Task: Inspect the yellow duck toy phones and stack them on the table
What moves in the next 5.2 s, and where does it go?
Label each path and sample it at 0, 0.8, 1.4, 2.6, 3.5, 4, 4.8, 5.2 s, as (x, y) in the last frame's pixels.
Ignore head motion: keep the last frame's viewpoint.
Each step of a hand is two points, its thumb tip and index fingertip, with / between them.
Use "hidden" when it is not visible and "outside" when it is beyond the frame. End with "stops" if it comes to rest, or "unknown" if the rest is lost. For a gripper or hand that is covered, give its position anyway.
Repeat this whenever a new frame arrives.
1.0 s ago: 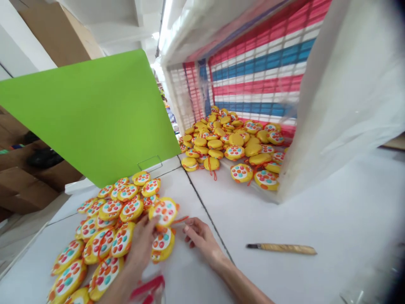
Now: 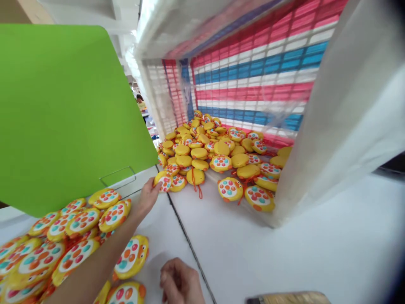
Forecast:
yellow duck toy phone: (163, 181) (154, 282) (151, 295) (146, 297) (104, 216) stops
yellow duck toy phone: (178, 182) (178, 182) (178, 182) (178, 182) (178, 182) (179, 188) (148, 303) outside
left hand: (164, 184)/(162, 181) (153, 277)/(153, 260) outside/(149, 271) outside/(139, 276) (158, 204)/(159, 206) (179, 188)/(179, 187) outside/(136, 301) outside/(135, 285)

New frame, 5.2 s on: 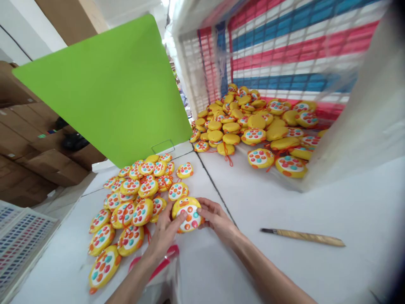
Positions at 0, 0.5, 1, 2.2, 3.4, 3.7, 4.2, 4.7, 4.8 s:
yellow duck toy phone: (187, 215) (192, 216) (195, 222) (192, 222) (147, 182) hidden hidden hidden hidden
yellow duck toy phone: (201, 146) (201, 146) (201, 146) (201, 146) (201, 146) (201, 146) (203, 145) (207, 156) (203, 164)
left hand: (186, 211)/(184, 200) (193, 225)/(190, 204) (197, 232)/(195, 206) (195, 228)/(182, 204) (147, 184)/(150, 182) (197, 161)/(196, 160) (202, 142)/(200, 140) (205, 152)/(205, 152) (202, 160)/(202, 161)
right hand: (197, 208)/(190, 203) (191, 215)/(192, 201) (190, 219)/(191, 210) (194, 211)/(191, 203) (194, 205)/(194, 205) (192, 211)/(191, 212) unknown

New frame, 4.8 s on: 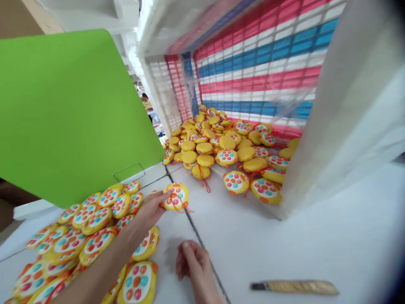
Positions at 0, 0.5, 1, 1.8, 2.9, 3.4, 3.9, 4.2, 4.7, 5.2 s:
yellow duck toy phone: (176, 197) (158, 274) (154, 285) (153, 294) (111, 243) (119, 235) stops
yellow duck toy phone: (201, 171) (201, 171) (201, 171) (201, 171) (201, 171) (201, 171) (201, 173) (182, 199) (167, 256) (157, 297)
left hand: (174, 193)/(174, 194) (157, 275)/(151, 246) (160, 301)/(147, 253) outside/(143, 262) (102, 255)/(102, 251) (194, 195)/(191, 189) (200, 168)/(199, 169) (180, 208)/(176, 195) (147, 286)/(155, 268) (154, 280)/(159, 266)
right hand: (184, 240)/(178, 255) (165, 273)/(163, 266) (165, 276)/(158, 276) (165, 280)/(155, 281) (161, 280)/(157, 276) (164, 274)/(161, 283) (167, 267)/(161, 275) (198, 228)/(186, 226) (170, 262)/(166, 254) (161, 293)/(154, 274)

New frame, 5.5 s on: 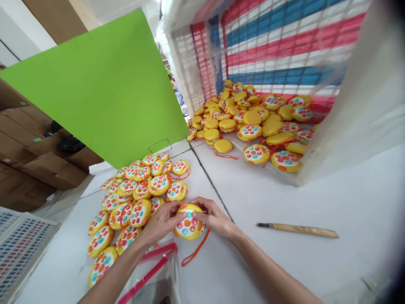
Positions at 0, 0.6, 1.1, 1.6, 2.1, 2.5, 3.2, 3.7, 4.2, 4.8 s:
yellow duck toy phone: (189, 221) (194, 221) (181, 213) (187, 218) (137, 180) stops
yellow duck toy phone: (223, 146) (223, 146) (223, 146) (223, 146) (223, 146) (224, 144) (203, 171) (193, 202) (187, 203) (189, 204)
left hand: (188, 212)/(189, 211) (195, 221)/(190, 206) (181, 209)/(178, 203) (186, 212)/(178, 204) (171, 174)/(174, 173) (222, 158)/(226, 144) (201, 167)/(201, 167) (187, 190)/(188, 186) (185, 200)/(182, 191) (196, 212)/(182, 192)
right hand: (191, 214)/(187, 209) (191, 209)/(191, 211) (191, 205)/(188, 203) (187, 211)/(188, 214) (191, 209)/(189, 211) (191, 210)/(189, 209) (221, 179)/(215, 187) (201, 196)/(196, 196) (196, 201)/(192, 198) (196, 199)/(193, 202)

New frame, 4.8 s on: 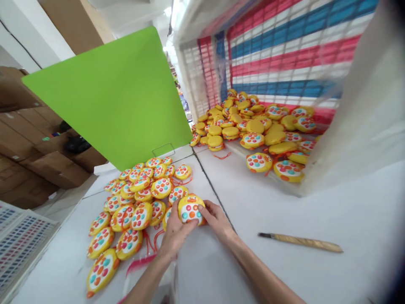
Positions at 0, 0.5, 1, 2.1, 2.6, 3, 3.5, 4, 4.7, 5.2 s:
yellow duck toy phone: (215, 141) (215, 141) (215, 141) (215, 141) (216, 139) (218, 136) (201, 195) (193, 207) (155, 181) hidden
left hand: (198, 218)/(184, 197) (187, 213)/(181, 201) (191, 221)/(183, 202) (210, 164)/(208, 158) (220, 145)/(221, 137) (218, 152)/(218, 146) (196, 190)/(194, 190) (191, 210)/(183, 197) (157, 187)/(161, 188) (218, 158)/(215, 158)
right hand: (198, 205)/(195, 208) (198, 202)/(191, 208) (194, 209)/(190, 207) (193, 215)/(191, 213) unknown

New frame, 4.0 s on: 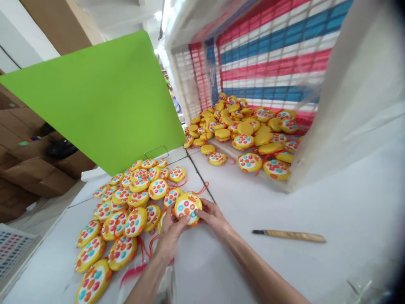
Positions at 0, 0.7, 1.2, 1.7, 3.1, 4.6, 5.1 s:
yellow duck toy phone: (188, 209) (149, 184) hidden hidden hidden hidden hidden
yellow duck toy phone: (217, 158) (217, 158) (217, 158) (223, 162) (181, 224) (183, 235) (175, 246)
left hand: (187, 212)/(178, 200) (151, 191)/(155, 192) (211, 159)/(208, 159) (219, 157)/(216, 157) (178, 219)/(178, 212) (191, 246)/(175, 221) (180, 257)/(163, 230)
right hand: (194, 209)/(190, 200) (191, 210)/(189, 206) (194, 215)/(187, 211) (191, 217)/(189, 215) (187, 225)/(183, 210) (181, 229)/(178, 219) (175, 236)/(172, 229)

